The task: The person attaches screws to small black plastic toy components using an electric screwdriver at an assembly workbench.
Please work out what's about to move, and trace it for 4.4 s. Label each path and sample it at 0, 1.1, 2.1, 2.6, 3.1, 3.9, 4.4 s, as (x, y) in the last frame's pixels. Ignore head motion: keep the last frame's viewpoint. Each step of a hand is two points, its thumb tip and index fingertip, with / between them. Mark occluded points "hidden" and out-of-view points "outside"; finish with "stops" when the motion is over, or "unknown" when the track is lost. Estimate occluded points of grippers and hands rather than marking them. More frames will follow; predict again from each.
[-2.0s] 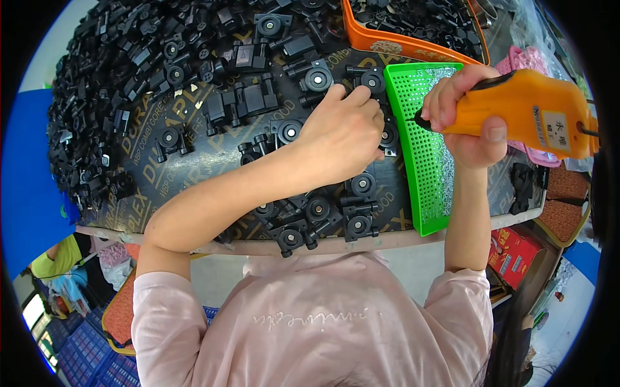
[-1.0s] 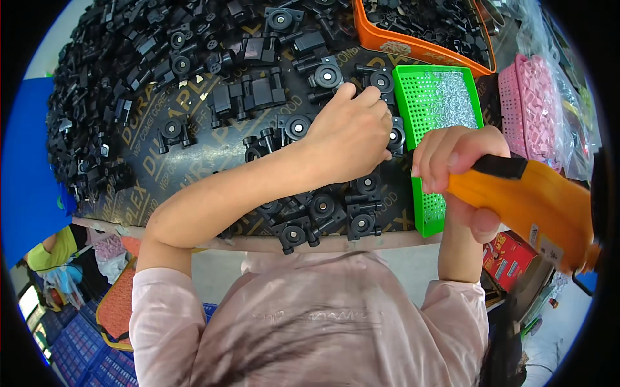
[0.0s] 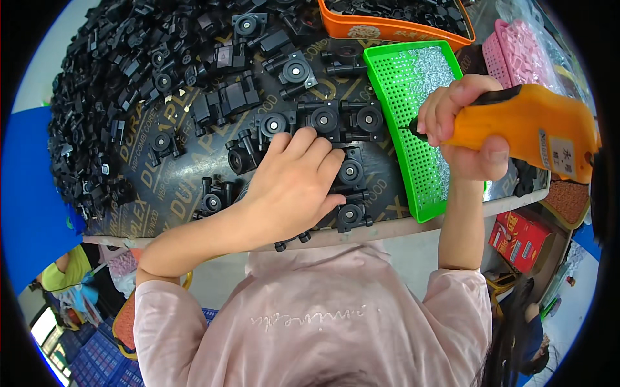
orange electric screwdriver: (509, 126) (471, 172) (516, 152) (509, 151) (481, 257) (523, 221) (515, 213)
left hand: (332, 203)/(340, 157) (338, 183)/(339, 171) (339, 194)/(342, 160) (338, 194)/(342, 160) (345, 191)/(341, 169) (346, 195)/(341, 163) (347, 228)/(366, 201)
right hand: (505, 153)/(449, 87) (453, 217)/(396, 112) (517, 177)/(467, 105) (497, 177)/(453, 100) (453, 314)/(425, 208) (539, 288)/(517, 219) (498, 257)/(472, 171)

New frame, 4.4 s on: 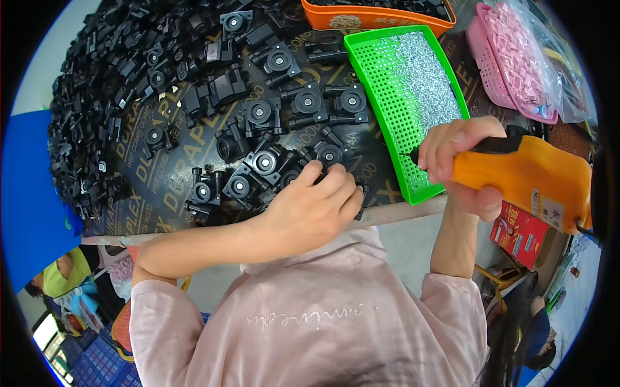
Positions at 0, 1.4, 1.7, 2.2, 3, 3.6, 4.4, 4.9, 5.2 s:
orange electric screwdriver: (509, 174) (499, 226) (499, 233) (521, 160) (502, 149) (497, 204) (516, 183) (517, 184) (510, 183)
black plastic toy component: (353, 196) (366, 177) (368, 174) (362, 185) (366, 177) (367, 178) (366, 182) (366, 176) (366, 176)
black plastic toy component: (293, 178) (293, 178) (293, 178) (293, 178) (293, 178) (293, 178) (293, 178) (293, 178) (314, 185)
left hand: (338, 216)/(356, 186) (364, 199)/(356, 174) (361, 199)/(357, 173) (354, 198)/(380, 175) (354, 197)/(364, 161) (359, 199)/(358, 162) (360, 200)/(366, 167) (309, 228)/(298, 159) (315, 211)/(325, 173)
right hand: (497, 223)/(457, 137) (474, 293)/(452, 185) (463, 288)/(430, 206) (535, 230)/(491, 130) (474, 177)/(437, 116) (484, 292)/(452, 164) (541, 266)/(499, 211) (535, 248)/(515, 153) (511, 246)/(487, 147)

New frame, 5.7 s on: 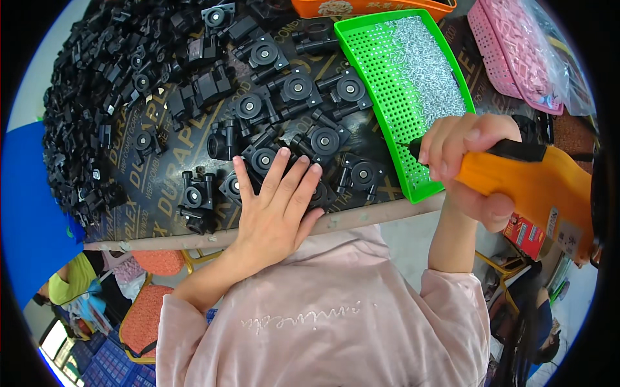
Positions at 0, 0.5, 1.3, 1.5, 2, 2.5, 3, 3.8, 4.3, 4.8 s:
orange electric screwdriver: (513, 182) (518, 237) (365, 216) (378, 155) (527, 103) (514, 115) (517, 161) (425, 300) (529, 205) (495, 89)
black plastic toy component: (314, 192) (311, 192) (309, 188) (314, 188) (316, 186) (319, 185) (318, 185) (328, 181) (329, 182) (319, 185)
left hand: (314, 211)/(320, 169) (324, 207)/(308, 176) (328, 204)/(312, 176) (331, 205)/(316, 175) (321, 204)/(307, 170) (324, 204)/(305, 169) (327, 204)/(311, 170) (337, 205)/(320, 170) (334, 208)/(317, 170) (178, 374)/(202, 372)
right hand: (501, 249)/(471, 137) (524, 341)/(546, 216) (295, 291)/(289, 171) (369, 279)/(283, 151) (581, 200)/(488, 27) (504, 143)/(444, 54) (546, 227)/(508, 92) (399, 351)/(373, 277) (549, 296)/(536, 187) (548, 118)/(496, 38)

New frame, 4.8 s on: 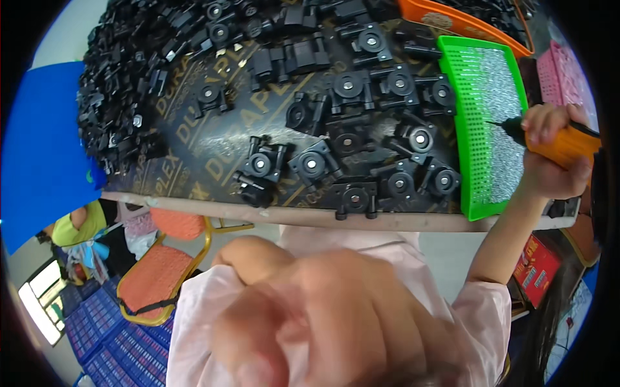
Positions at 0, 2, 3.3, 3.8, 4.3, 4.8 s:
orange electric screwdriver: (557, 140) (545, 204) (492, 145) (499, 149) (558, 78) (549, 65)
black plastic toy component: (348, 141) (343, 130) (367, 143) (368, 146) (359, 145) (359, 142)
black plastic toy component: (305, 113) (293, 109) (297, 106) stops
left hand: (257, 382)/(297, 378) (344, 159)/(356, 123) (374, 169)/(368, 126) (376, 167)/(367, 130) (349, 170)/(373, 136) (364, 172)/(351, 123)
right hand: (588, 177)/(567, 100) (541, 331)/(582, 209) (510, 282)/(441, 92) (478, 256)/(419, 126) unknown

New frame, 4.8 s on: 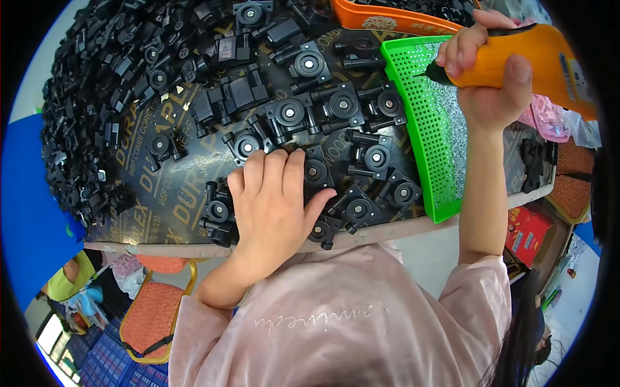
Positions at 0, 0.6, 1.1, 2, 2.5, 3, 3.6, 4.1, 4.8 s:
orange electric screwdriver: (513, 60) (525, 81) (415, 169) (521, 134) (523, 73) (520, 72) (483, 301) (434, 307) (427, 309)
black plastic toy component: (322, 231) (322, 231) (322, 231) (322, 231) (323, 216) (326, 212) (335, 211) (337, 214) (341, 213)
left hand: (325, 195)/(303, 152) (327, 194)/(313, 151) (329, 192)/(313, 149) (337, 195)/(312, 144) (318, 234)/(322, 199) (320, 228)/(321, 193) (335, 228)/(332, 191) (340, 230)/(339, 191) (337, 229)/(338, 194)
right hand: (529, 74)/(472, 12) (571, 116)/(518, 26) (458, 305)/(347, 111) (578, 230)/(516, 70) (546, 90)/(500, 30) (535, 82)/(490, 35) (477, 368)/(512, 300) (429, 348)/(421, 286) (400, 339)/(378, 301)

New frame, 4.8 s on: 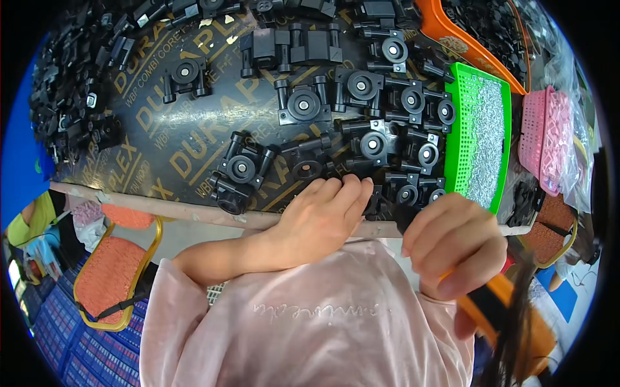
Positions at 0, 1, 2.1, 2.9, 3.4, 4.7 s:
orange electric screwdriver: (484, 295) (543, 270) (524, 282) (477, 291) (523, 272) (550, 142)
black plastic toy component: (370, 201) (366, 202) (357, 203) (366, 202) (370, 205) (360, 210)
left hand: (355, 217)/(369, 181) (338, 218)/(377, 190) (346, 223)/(360, 188) (349, 219)/(362, 192) (353, 220)/(367, 192) (346, 110)/(354, 70)
right hand: (457, 323)/(440, 290) (541, 323)/(558, 289) (510, 320)/(537, 263) (448, 329)/(443, 273) (514, 323)/(498, 304) (564, 175)/(546, 104)

